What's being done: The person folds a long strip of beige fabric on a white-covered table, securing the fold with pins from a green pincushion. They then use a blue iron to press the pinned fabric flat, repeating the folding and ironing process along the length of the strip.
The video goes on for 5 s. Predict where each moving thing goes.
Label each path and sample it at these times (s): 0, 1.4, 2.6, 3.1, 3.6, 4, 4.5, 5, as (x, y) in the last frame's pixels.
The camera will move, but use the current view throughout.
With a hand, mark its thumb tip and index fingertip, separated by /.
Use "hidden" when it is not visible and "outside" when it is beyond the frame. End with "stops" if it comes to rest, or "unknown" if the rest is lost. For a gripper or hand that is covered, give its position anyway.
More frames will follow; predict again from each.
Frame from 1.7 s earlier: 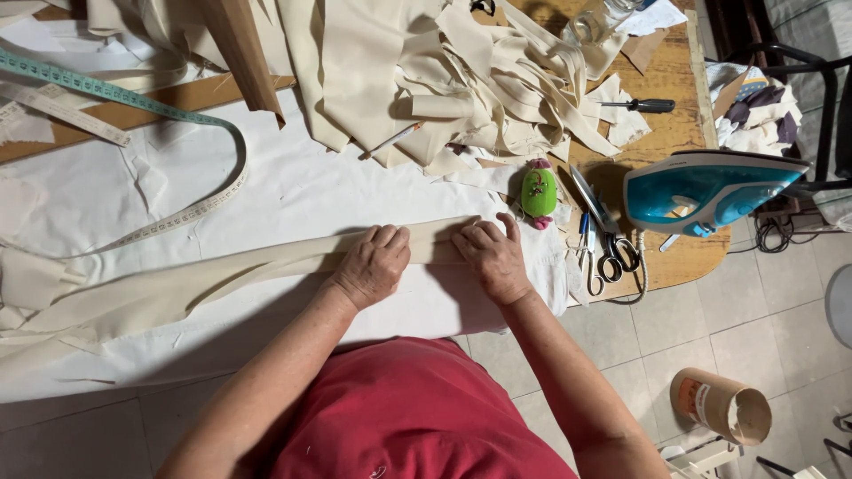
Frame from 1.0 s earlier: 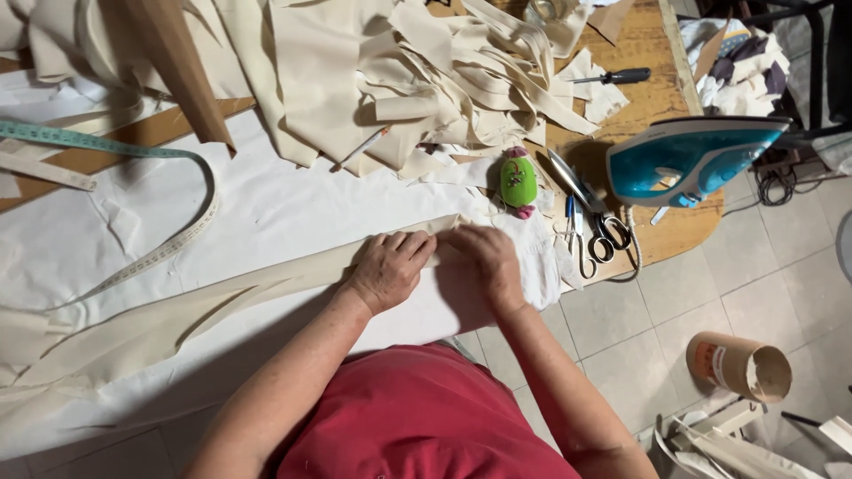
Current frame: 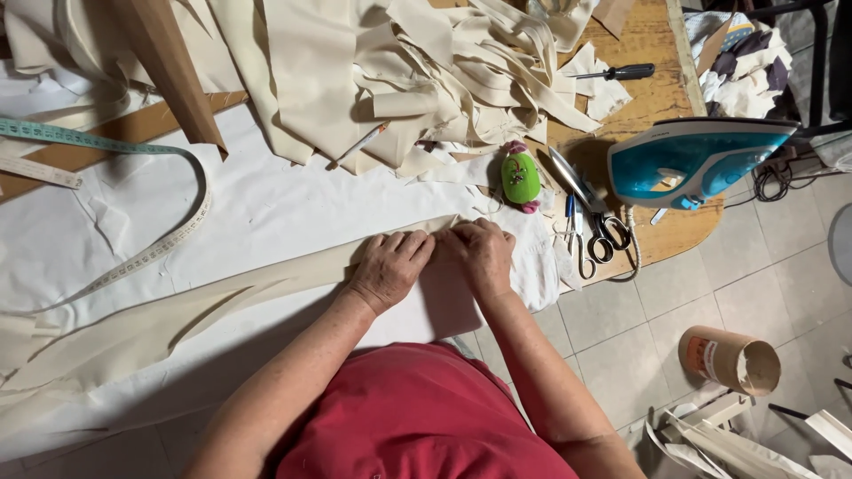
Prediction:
long beige fabric strip: (246, 289) (259, 277) (224, 322) (211, 327) (207, 327) (186, 331) (194, 330) (204, 324)
left hand: (428, 248)/(428, 241) (270, 261)/(249, 251) (185, 336)/(144, 343) (179, 327)/(172, 301) (267, 342)/(248, 308) (278, 314)/(254, 278) (261, 292)/(237, 278) (324, 272)/(321, 254)
right hand: (444, 235)/(450, 235) (457, 264)/(451, 250) (462, 275)/(461, 296) (451, 304)/(450, 288) (431, 239)/(430, 224) (421, 228)/(416, 217) (412, 229)/(408, 211) (426, 250)/(423, 244)

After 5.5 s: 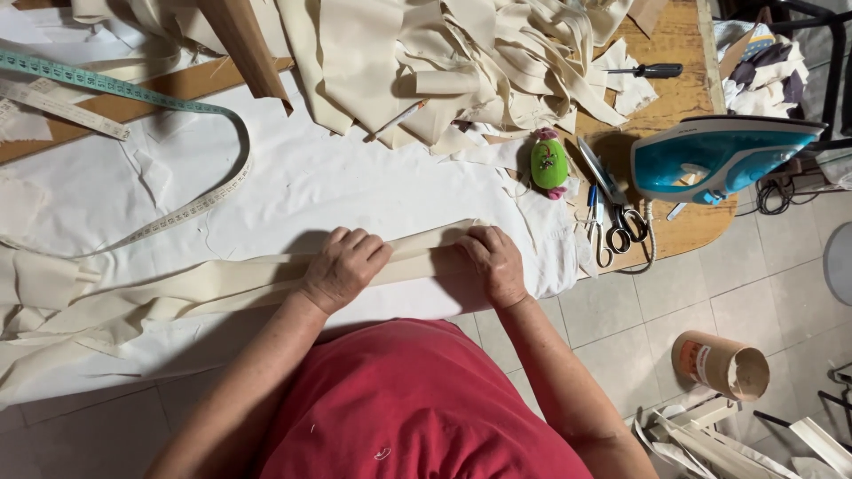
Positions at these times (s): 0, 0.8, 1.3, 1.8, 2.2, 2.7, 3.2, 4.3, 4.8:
long beige fabric strip: (253, 279) (253, 285) (255, 286) (266, 285) (263, 287) (265, 287) (266, 285) (265, 274) (275, 273)
left hand: (386, 249)/(382, 253) (391, 268)/(392, 267) (445, 259)/(448, 257) (450, 257)/(462, 252) (447, 258)/(460, 254) (446, 257)/(460, 253) (446, 257)/(460, 254) (447, 239)/(444, 215) (432, 226)/(439, 220)
right hand: (466, 244)/(462, 243) (464, 256)/(458, 250) (467, 280)/(461, 260) (496, 281)/(473, 234) (479, 226)/(483, 217) (479, 221)/(485, 215) (479, 220)/(486, 217) (474, 214)/(480, 208) (489, 224)/(486, 214)

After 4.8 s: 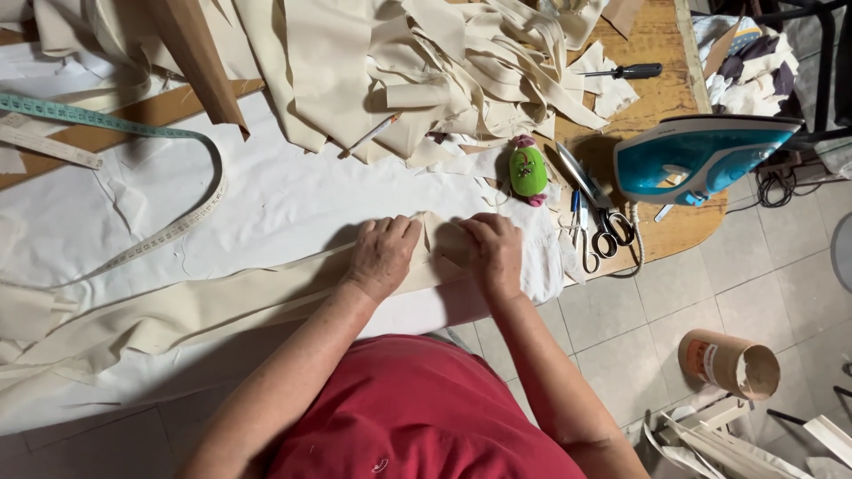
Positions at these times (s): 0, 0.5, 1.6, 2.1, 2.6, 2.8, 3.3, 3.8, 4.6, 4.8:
green pincushion: (527, 170) (527, 170) (527, 170) (527, 170) (527, 170) (527, 170) (527, 170) (527, 170) (505, 159) (504, 160)
left hand: (407, 239)/(412, 233) (413, 230)/(416, 224) (429, 221)/(413, 202) (429, 228)/(417, 208) (438, 234)/(415, 196) (434, 236)/(412, 193) (437, 248)/(427, 203) (428, 241)/(419, 204) (426, 322)/(434, 315) (424, 274)/(420, 256)
right hand: (465, 234)/(461, 225) (456, 231)/(451, 216) (457, 230)/(450, 222) (457, 231)/(454, 219) (455, 234)/(452, 224) (461, 233)/(454, 221) (446, 255)/(446, 252) (557, 172)/(559, 176) (518, 166)/(528, 168) (519, 166)/(528, 166)

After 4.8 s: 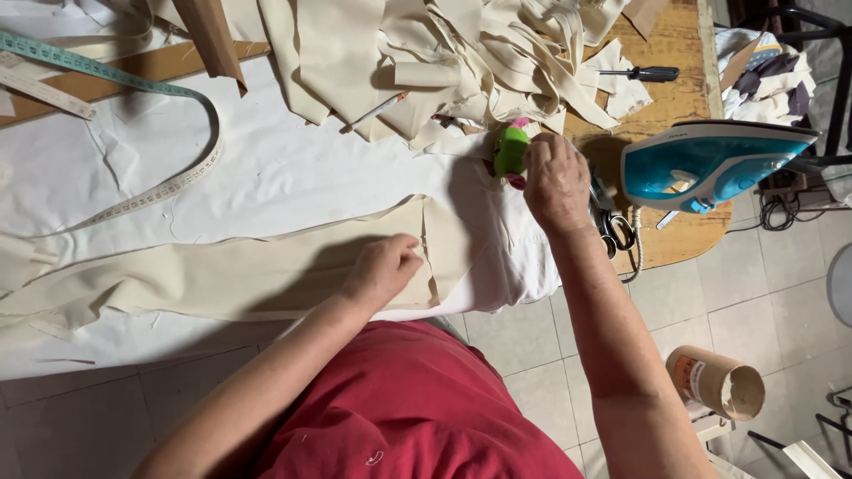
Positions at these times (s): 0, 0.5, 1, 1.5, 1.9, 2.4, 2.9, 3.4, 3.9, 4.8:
left hand: (419, 259)/(417, 241) (397, 252)/(403, 249) (416, 288)/(424, 274) (421, 243)/(427, 244) (430, 247)/(430, 252) (425, 251)/(428, 255) (426, 254)/(427, 260) (427, 254)/(426, 261) (430, 254)/(433, 255) (440, 243)/(431, 245)
right hand: (526, 157)/(535, 158) (529, 158)/(540, 159) (532, 150)/(534, 153) (536, 172)/(543, 166) (559, 154)/(553, 138) (536, 155)/(529, 135) (443, 288)/(450, 262) (453, 254)/(450, 225) (471, 233)/(477, 210) (461, 232)/(460, 234)

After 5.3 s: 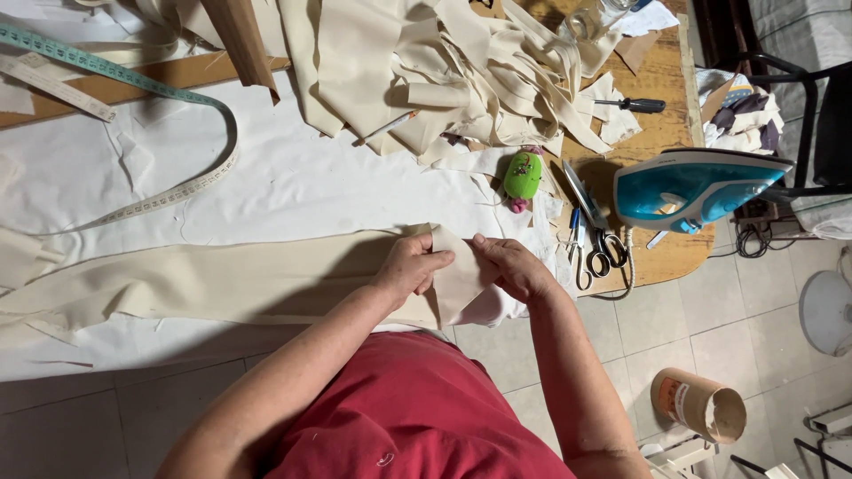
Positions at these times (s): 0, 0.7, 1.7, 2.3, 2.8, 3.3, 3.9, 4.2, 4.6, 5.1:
long beige fabric strip: (253, 282) (252, 283) (251, 281) (257, 282) (261, 280) (260, 281) (272, 280) stops
blue steam iron: (695, 190) (695, 190) (695, 190) (695, 190) (695, 190) (695, 190) (695, 190) (695, 190) (695, 190) (722, 183)
left hand: (453, 255)/(452, 254) (445, 259)/(444, 256) (464, 276)/(455, 253) (449, 268)/(454, 231) (456, 277)/(453, 223) (454, 279)/(457, 232) stops
right hand: (475, 235)/(463, 251) (464, 243)/(465, 251) (462, 234)/(471, 243) (474, 243)/(486, 243) (485, 245)/(489, 237) (476, 245)/(476, 231) (491, 269)/(493, 250) (484, 267)/(491, 251) (639, 244)/(691, 260) (710, 205)/(735, 206)

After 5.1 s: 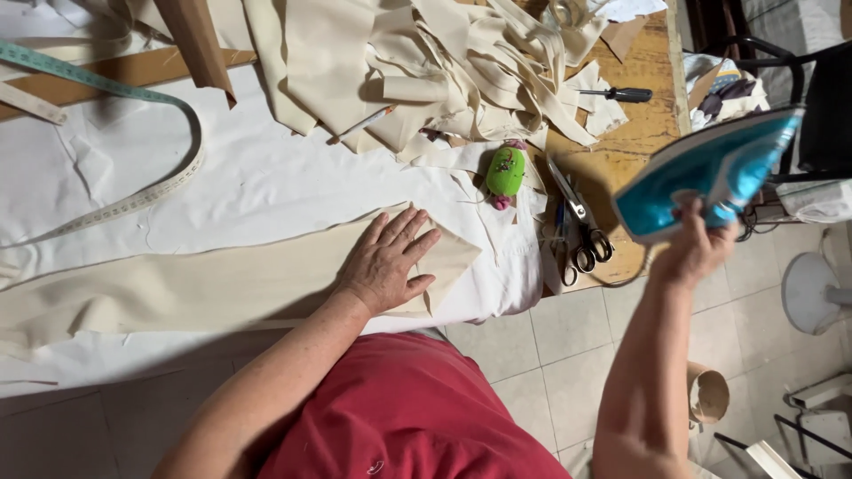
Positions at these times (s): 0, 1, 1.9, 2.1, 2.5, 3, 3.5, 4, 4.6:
long beige fabric strip: (237, 286) (224, 285) (218, 286) (217, 286) (215, 285) (210, 288) (201, 288) (189, 290) (168, 283)
blue steam iron: (706, 177) (474, 321) (474, 288) (475, 286) (472, 276) (447, 264) (434, 251) (431, 268) (426, 262)
left hand: (431, 277)/(438, 229) (427, 276)/(435, 227) (424, 279)/(420, 218) (425, 279)/(418, 219) (415, 267)/(408, 207) (395, 293)/(400, 268) (391, 334)/(390, 336) (380, 335)/(378, 336) (362, 269)/(371, 262)
right hand: (693, 200)/(718, 201) (474, 306)/(497, 292) (466, 282)/(487, 254) (470, 276)/(492, 253) (466, 270)/(487, 241) (440, 254)/(465, 228) (432, 245)/(455, 214) (424, 258)/(454, 237) (415, 243)/(444, 230)

